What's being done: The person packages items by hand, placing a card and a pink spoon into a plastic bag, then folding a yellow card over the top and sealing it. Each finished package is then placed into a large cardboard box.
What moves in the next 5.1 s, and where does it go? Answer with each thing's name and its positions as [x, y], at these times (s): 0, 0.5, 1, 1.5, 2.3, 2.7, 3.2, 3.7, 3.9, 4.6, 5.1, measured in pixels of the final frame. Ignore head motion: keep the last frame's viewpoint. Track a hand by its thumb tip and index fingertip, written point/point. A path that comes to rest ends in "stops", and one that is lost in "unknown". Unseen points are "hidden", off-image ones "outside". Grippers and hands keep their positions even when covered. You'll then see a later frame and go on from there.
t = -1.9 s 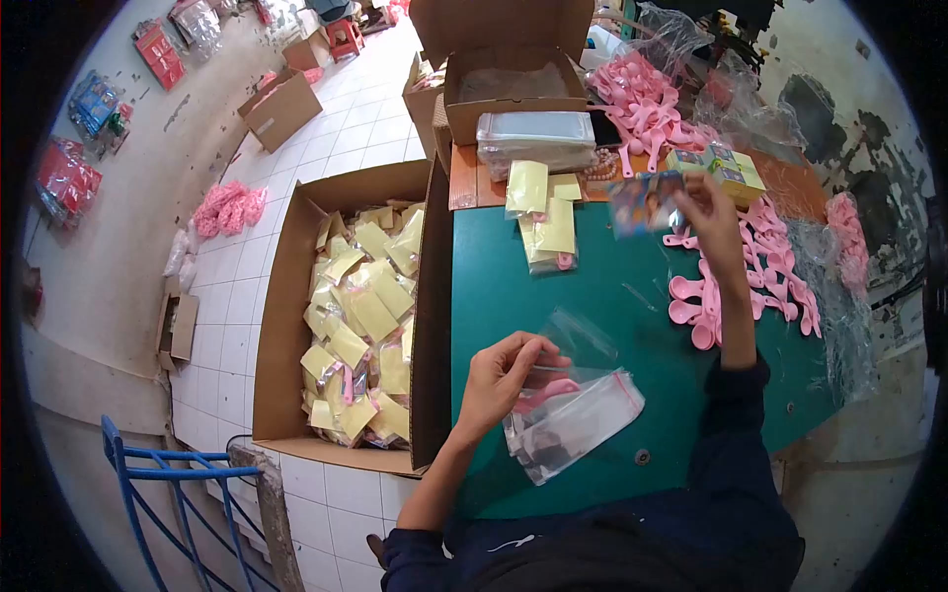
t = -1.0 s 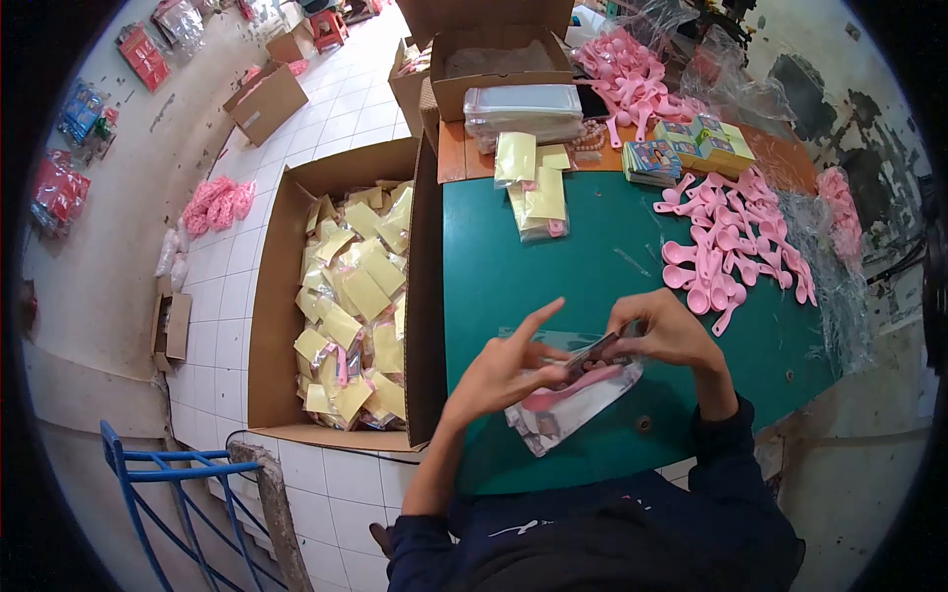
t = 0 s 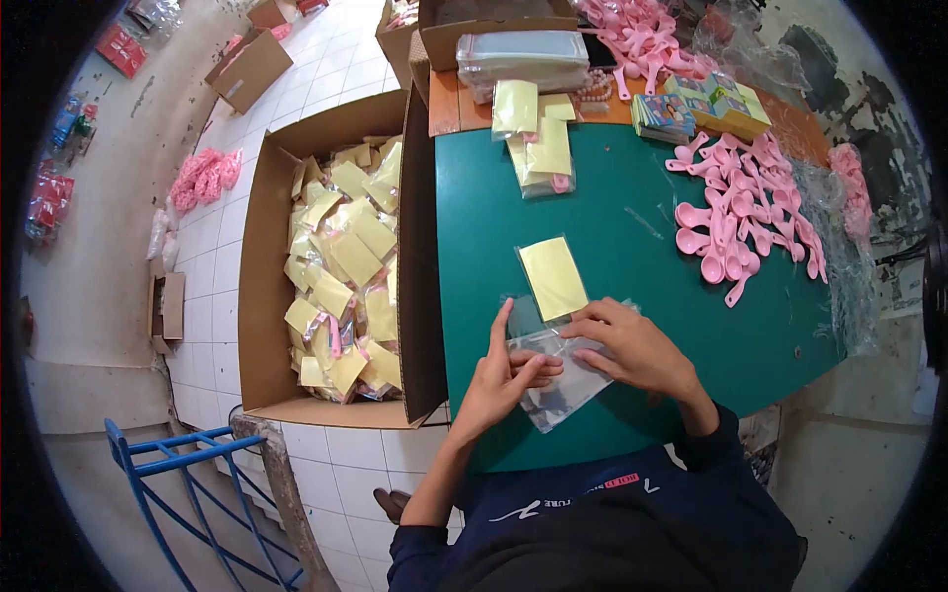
picture card with yellow back: [552, 277] [548, 273] [560, 269] [561, 264] [559, 276] [566, 282] [564, 288] [563, 294] [560, 288] [563, 300] [564, 311]
pink plastic spoon: [579, 328] [573, 306] [564, 311] [564, 306] [570, 320] [578, 325] [582, 327] [580, 336] [576, 331] [580, 343] [589, 354]
clear plastic bag: [555, 293] [554, 293] [557, 289] [557, 285] [558, 296] [567, 301] [567, 309] [565, 311] [563, 312] [564, 322] [566, 320]
left hand: [539, 354]/[509, 306] [574, 345]/[535, 276] [539, 364]/[509, 301] [545, 357]/[510, 296] [521, 350]/[520, 321] [557, 352]/[542, 312] [557, 363]/[538, 310] [554, 358]/[538, 309] [548, 353]/[537, 312] [542, 373]/[543, 343] [557, 376]/[552, 366]
right hand: [584, 360]/[571, 337] [574, 302]/[552, 286] [574, 288]/[563, 272] [577, 292]/[568, 266] [561, 374]/[563, 358] [615, 390]/[619, 378] [586, 397]/[584, 374] [570, 400]/[569, 387] [627, 397]/[629, 382] [589, 357]/[589, 342] [600, 360]/[601, 353]

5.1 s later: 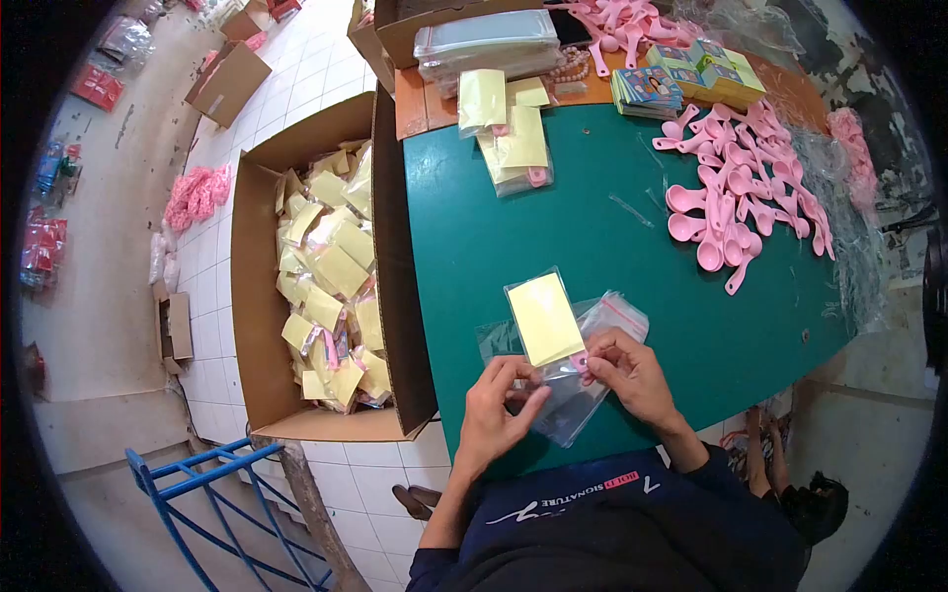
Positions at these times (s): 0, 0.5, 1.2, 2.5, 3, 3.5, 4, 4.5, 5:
picture card with yellow back: [545, 318] [537, 320] [464, 157] stops
pink plastic spoon: [578, 358] [570, 359] [495, 182] stops
clear plastic bag: [550, 327] [540, 328] [469, 165] stops
pink plastic spoon: hidden hidden hidden [624, 287] [587, 320] [529, 346] [523, 342] [530, 370] [561, 388]
clear plastic bag: hidden hidden hidden [545, 336] [564, 331] [532, 321] [528, 321] [554, 348] [566, 366]
picture card with yellow back: hidden hidden hidden hidden hidden [648, 89] [583, 252] [578, 334] [582, 352]
left hand: [542, 387]/[537, 377] [531, 371]/[518, 367] [581, 329]/[571, 299] [539, 326]/[527, 303] [564, 321]/[573, 331] [511, 304]/[550, 303] [514, 287]/[546, 292] [542, 332]/[549, 332] [567, 371]/[557, 294]
right hand: [587, 368]/[588, 360] [576, 350]/[582, 346] [704, 235]/[702, 212] [667, 266]/[670, 246] [606, 312]/[617, 278] [669, 77]/[678, 76] [633, 230]/[632, 217] [615, 321]/[628, 306] [595, 366]/[599, 339]

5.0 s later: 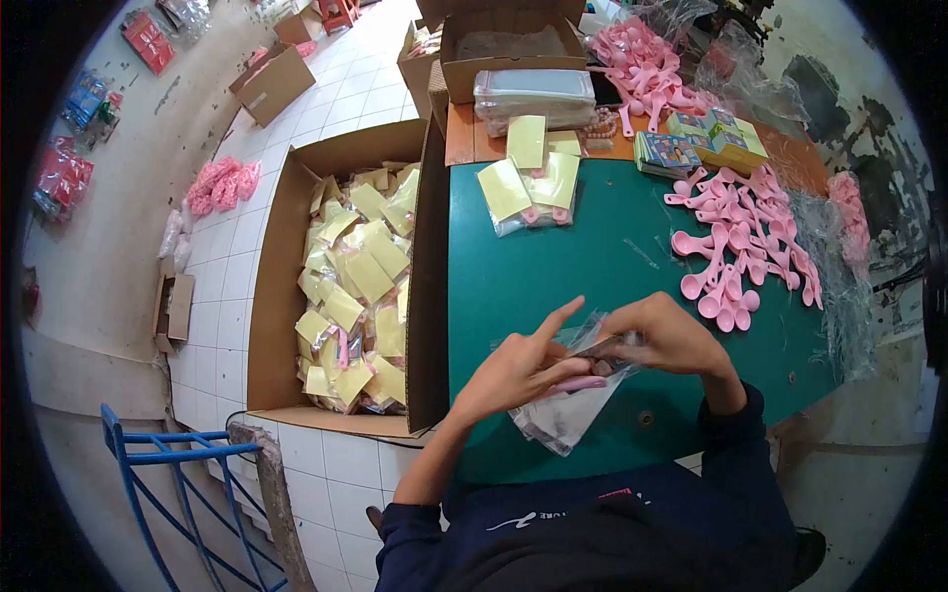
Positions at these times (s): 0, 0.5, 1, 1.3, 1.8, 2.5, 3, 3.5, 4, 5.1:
pink plastic spoon: [575, 383] [587, 367] [560, 363] [561, 363] [562, 363] [565, 364] [573, 388] [573, 394] [585, 296] [598, 220]
clear plastic bag: [581, 364] [590, 353] [543, 337] [541, 341] [545, 349] [548, 350] [549, 357] [548, 359] [561, 255] [586, 190]
picture card with yellow back: [595, 352] [579, 348] [542, 320] [541, 325] [544, 336] [542, 328] [547, 349] [546, 351] [559, 247] [586, 184]
left hand: [582, 367]/[578, 304] [553, 377]/[543, 300] [530, 386]/[509, 341] [519, 403]/[503, 364] [537, 392]/[518, 345] [535, 392]/[558, 387] [540, 405]/[535, 398] [536, 392]/[525, 376] [546, 298]/[532, 254] [570, 345]/[565, 343]
right hand: [606, 364]/[611, 343] [621, 342]/[628, 338] [568, 401]/[562, 378] [547, 424]/[548, 402] [551, 429]/[554, 416] [600, 390]/[602, 348] [585, 388]/[585, 383] [584, 376]/[586, 371] [611, 290]/[603, 260] [667, 315]/[666, 296]

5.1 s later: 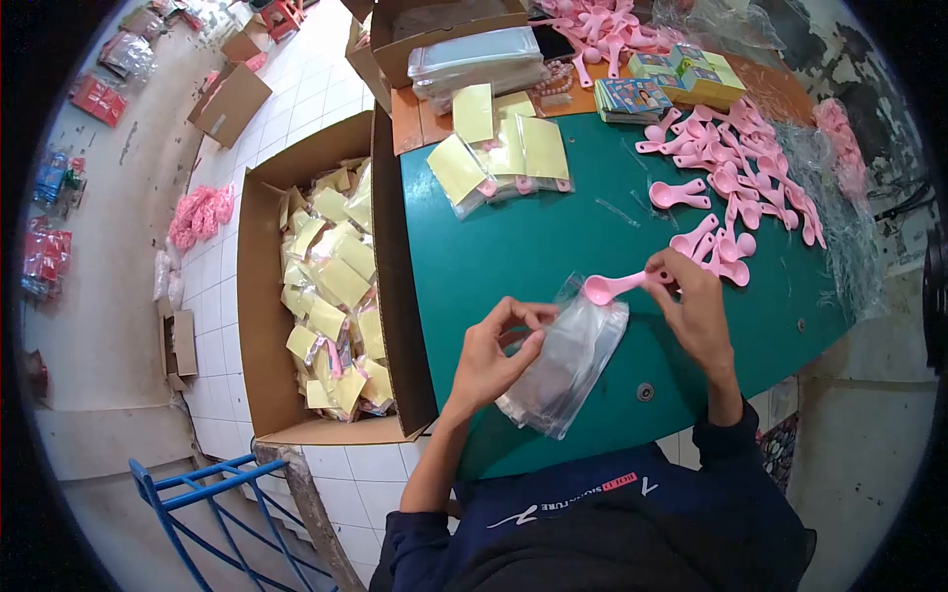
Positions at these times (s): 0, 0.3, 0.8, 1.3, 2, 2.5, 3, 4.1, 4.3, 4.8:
pink plastic spoon: [622, 284] [618, 292] [598, 291] [557, 307] [517, 305] [539, 326] [554, 333] hidden hidden [552, 361]
clear plastic bag: [542, 326] [537, 325] [538, 330] [550, 313] [527, 272] [557, 301] [566, 315] [531, 328] stops
picture card with yellow back: hidden hidden [630, 91] [630, 91] [616, 89] [560, 290] [552, 313] [529, 311] [528, 311] [530, 320]
left hand: [544, 331]/[538, 330] [531, 324]/[521, 319] [533, 328]/[527, 309] [546, 292]/[572, 300] [500, 247]/[530, 255] [539, 288]/[547, 280] [527, 347]/[517, 284] [519, 389]/[497, 343] [520, 397]/[502, 351] [534, 388]/[499, 337]
right hand: [651, 282]/[646, 261] [656, 275]/[657, 250] [632, 272]/[644, 240] [578, 290]/[582, 253] [642, 83]/[639, 72] [599, 281]/[592, 260] [598, 311]/[611, 299] [553, 403]/[552, 381] [552, 413]/[551, 393] [552, 418]/[550, 405]

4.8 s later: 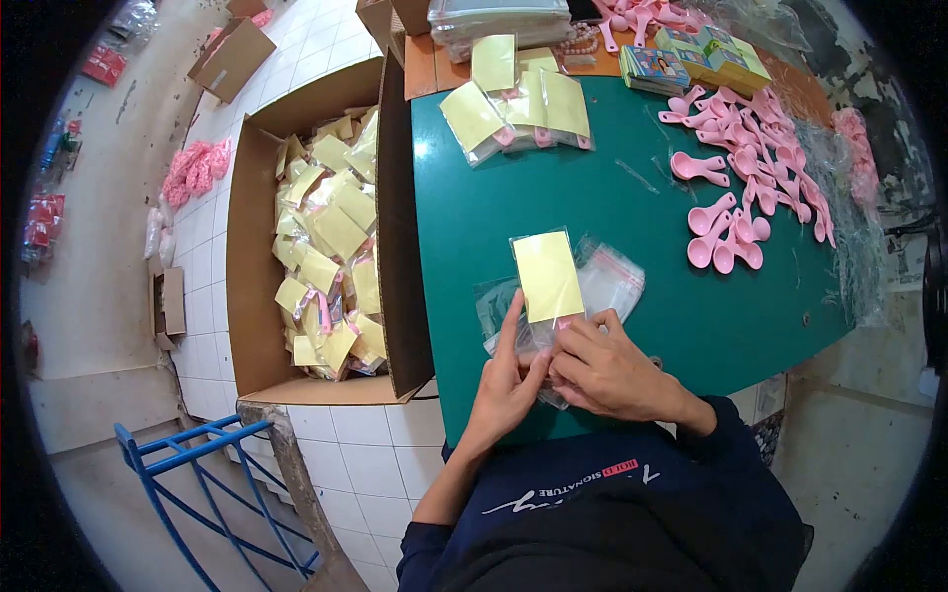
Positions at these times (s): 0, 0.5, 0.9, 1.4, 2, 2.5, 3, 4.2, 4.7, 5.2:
pink plastic spoon: [564, 323] [562, 311] [562, 321] [561, 308] [557, 316] [569, 309] [566, 322] [543, 254] hidden hidden
clear plastic bag: [550, 290] [549, 286] [543, 292] [549, 281] [549, 288] [555, 292] [556, 285] [531, 203] hidden hidden
picture card with yellow back: [547, 275] [545, 262] [539, 268] [547, 256] [544, 262] [548, 261] [553, 271] [531, 187] hidden hidden
left hand: [543, 351]/[508, 293] [546, 342]/[542, 306] [559, 355]/[544, 314] [560, 356]/[554, 314] [562, 357]/[552, 309] [540, 353]/[536, 311] [550, 345]/[540, 334] [516, 264]/[507, 214] [504, 82]/[475, 53] [481, 104]/[457, 76]
right hand: [561, 385]/[561, 370] [765, 229]/[760, 218] [580, 309]/[565, 283] [590, 332]/[576, 309] [583, 325]/[579, 309] [591, 326]/[586, 309] [597, 329]/[602, 317] [588, 248]/[577, 222] [514, 81]/[578, 60] [500, 105]/[520, 78]

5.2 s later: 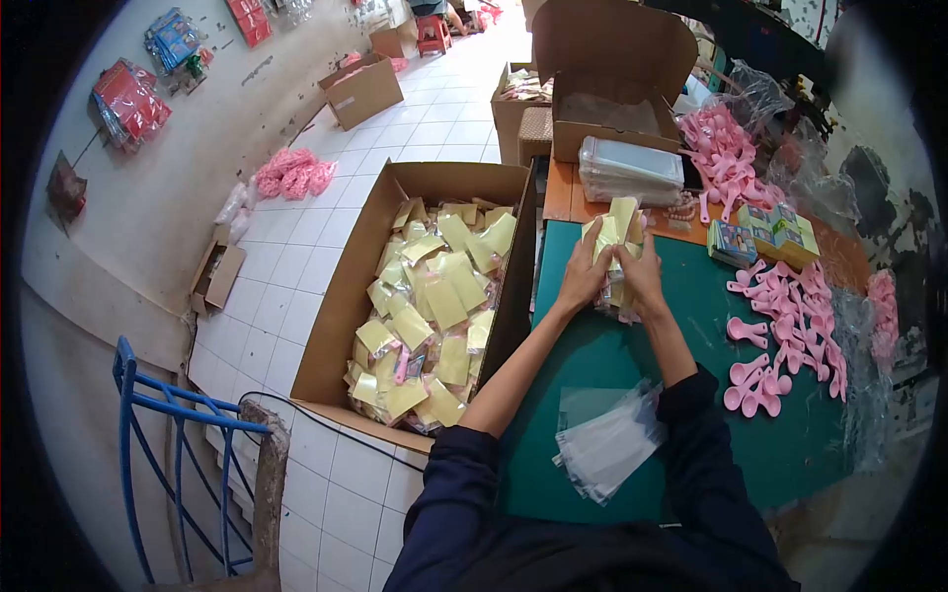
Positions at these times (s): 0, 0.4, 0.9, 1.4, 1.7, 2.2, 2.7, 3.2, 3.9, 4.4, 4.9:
bunch of yellow packets: [618, 256] [594, 266] [491, 268] stops
bunch of pink spoons: [761, 337] [761, 337] [761, 337] [765, 313] [746, 307] [701, 313] stops
pink plastic spoon: hidden hidden hidden hidden hidden hidden [700, 324] [695, 386] [686, 397] [640, 394] [627, 373]
clear plastic bag: hidden hidden hidden hidden hidden [624, 405] [623, 409] [634, 398] [649, 404] [634, 389] [627, 374]
left hand: [611, 248]/[597, 218] [597, 249]/[575, 215] [393, 254]/[371, 227] [387, 376]/[378, 345] [419, 391]/[417, 361] [595, 406]/[602, 380] [627, 403]/[621, 391] [634, 398]/[633, 392] [647, 404]/[647, 382] [646, 358]/[659, 368] [626, 333]/[636, 340]
right hand: [616, 250]/[635, 231] [601, 245]/[612, 228] [595, 275]/[608, 210] [767, 334]/[786, 290] [741, 335]/[753, 286] [783, 335]/[782, 282] [700, 335]/[702, 324] [717, 387]/[715, 376] [706, 388]/[721, 372] [697, 354]/[691, 336] [748, 238]/[755, 240]

